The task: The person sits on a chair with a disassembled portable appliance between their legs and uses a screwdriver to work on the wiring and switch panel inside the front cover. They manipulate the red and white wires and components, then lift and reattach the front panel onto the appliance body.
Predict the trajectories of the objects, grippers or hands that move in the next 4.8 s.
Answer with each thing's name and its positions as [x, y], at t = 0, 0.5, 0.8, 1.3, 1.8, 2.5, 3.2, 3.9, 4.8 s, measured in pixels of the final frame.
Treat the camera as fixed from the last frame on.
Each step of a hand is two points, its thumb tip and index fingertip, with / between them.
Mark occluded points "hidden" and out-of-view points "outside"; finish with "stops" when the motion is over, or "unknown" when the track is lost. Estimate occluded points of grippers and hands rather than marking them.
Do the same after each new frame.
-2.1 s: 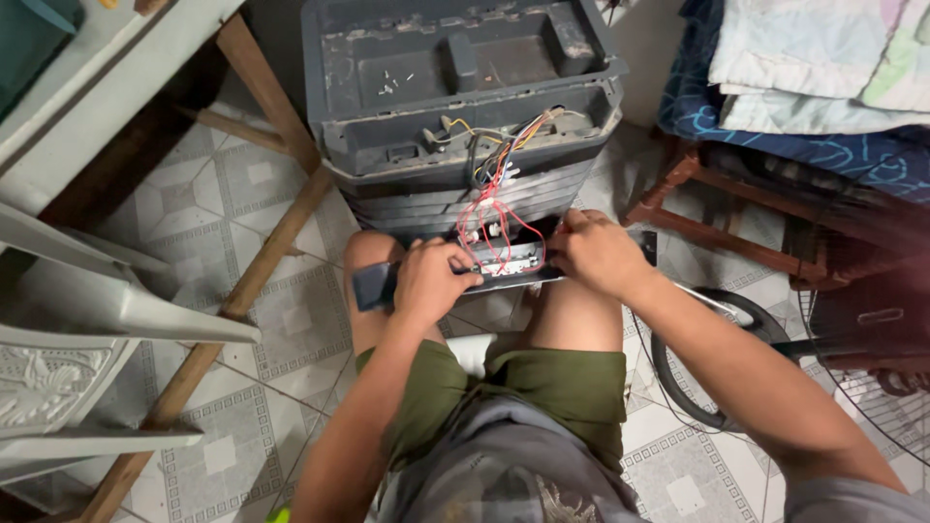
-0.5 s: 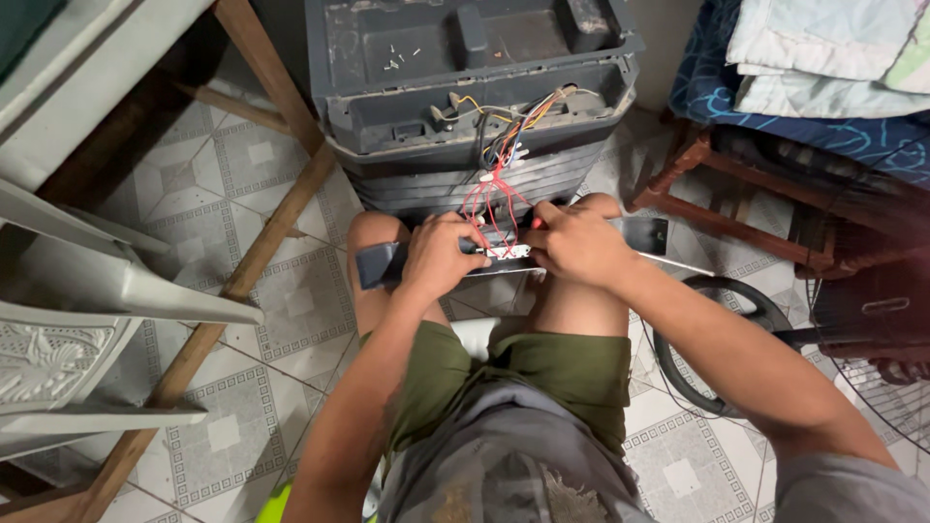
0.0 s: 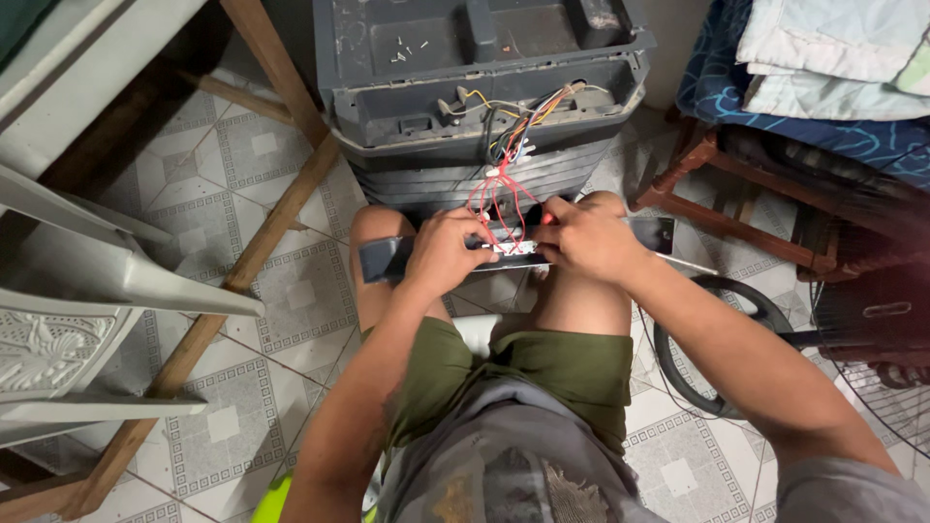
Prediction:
long dark gray plastic panel: [511, 263] [512, 262] [513, 260] [515, 256] [516, 240] [516, 240] [516, 246] [507, 254] [515, 261]
red-handled screwdriver: [549, 218] [550, 220] [558, 214] [592, 208] [628, 202] [618, 194] [641, 244] [558, 175] [541, 184]
push-button switch assembly with red wires: [513, 248] [512, 247] [516, 243] [521, 232] [526, 198] [527, 194] [523, 221] [508, 197] [494, 187]
left hand: [494, 259]/[489, 241] [489, 260]/[488, 243] [493, 253]/[485, 234] [479, 246]/[483, 217] [480, 246]/[482, 220] [467, 196]/[462, 186] [496, 250]/[467, 187] [468, 282]/[474, 276] [469, 288]/[473, 283]
right hand: [545, 251]/[535, 238] [543, 255]/[532, 237] [546, 250]/[533, 234] [557, 234]/[547, 217] [569, 183]/[561, 176] [566, 176]/[560, 175] [551, 215]/[542, 204] [544, 219]/[537, 203] [534, 218]/[526, 205]

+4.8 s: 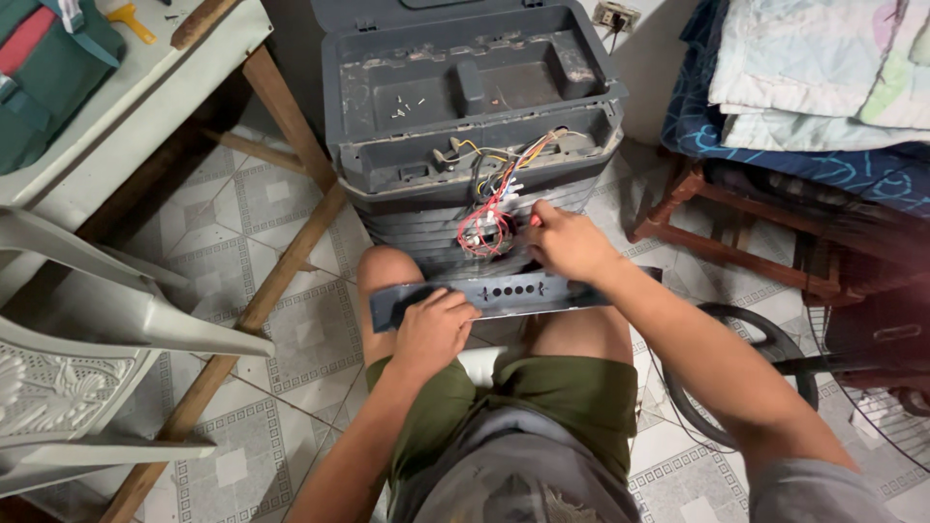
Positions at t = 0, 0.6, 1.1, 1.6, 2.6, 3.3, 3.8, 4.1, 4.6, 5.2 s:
long dark gray plastic panel: [514, 295] [531, 290] [535, 260] [548, 271] [520, 252] [516, 229] [479, 217] [468, 210] [485, 184] [462, 76]
red-handled screwdriver: [536, 221] [574, 215] [613, 209] [602, 184] [536, 74] [577, 181] [553, 198] [541, 205] [588, 152] [679, 21]
left hand: [470, 322]/[474, 317] [484, 311]/[484, 309] [456, 293]/[440, 283] [388, 261]/[410, 251] [388, 261]/[409, 253] [346, 222]/[370, 216] [436, 239]/[420, 202] [492, 261]/[484, 229] [364, 188]/[289, 162] [354, 89]/[350, 76]
right hand: [531, 253]/[523, 241] [585, 291]/[585, 271] [599, 262]/[603, 248] [603, 251]/[597, 227] [507, 137]/[478, 127] [573, 216]/[564, 193] [537, 219]/[543, 205] [524, 224]/[534, 211] [576, 169]/[565, 159] [574, 40]/[573, 26]

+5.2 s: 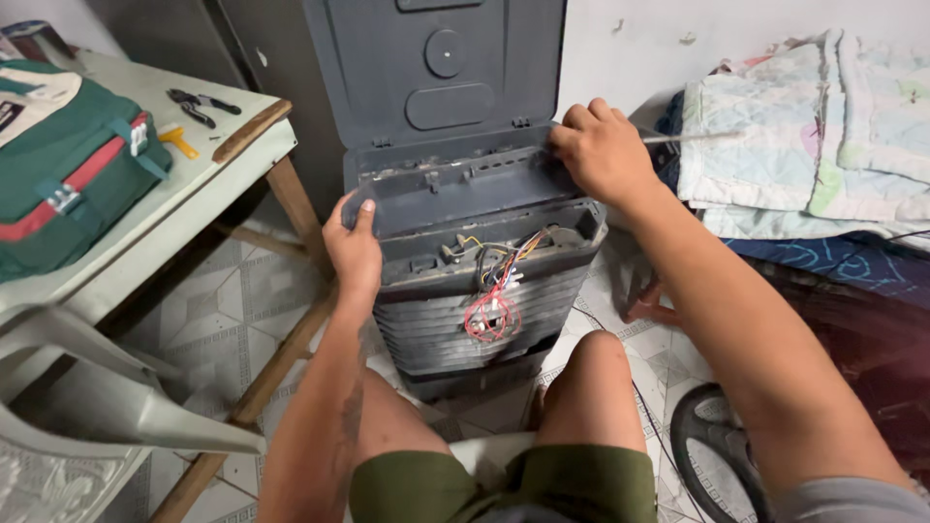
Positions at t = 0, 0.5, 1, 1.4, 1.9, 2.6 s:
long dark gray plastic panel: [465, 182] [478, 184] [467, 173] [472, 177] [480, 188] [501, 174]
red-handled screwdriver: [647, 139] [596, 206] [689, 245] [698, 243] [714, 270] hidden
left hand: [370, 193]/[366, 182] [357, 191]/[354, 185] [349, 190]/[347, 184] [348, 193]/[346, 185] [356, 198]/[354, 191] [380, 177]/[378, 166]
right hand: [560, 153]/[558, 142] [579, 215]/[582, 195] [592, 240]/[580, 199] [593, 232]/[568, 187] [602, 242]/[582, 196] [630, 255]/[615, 199]

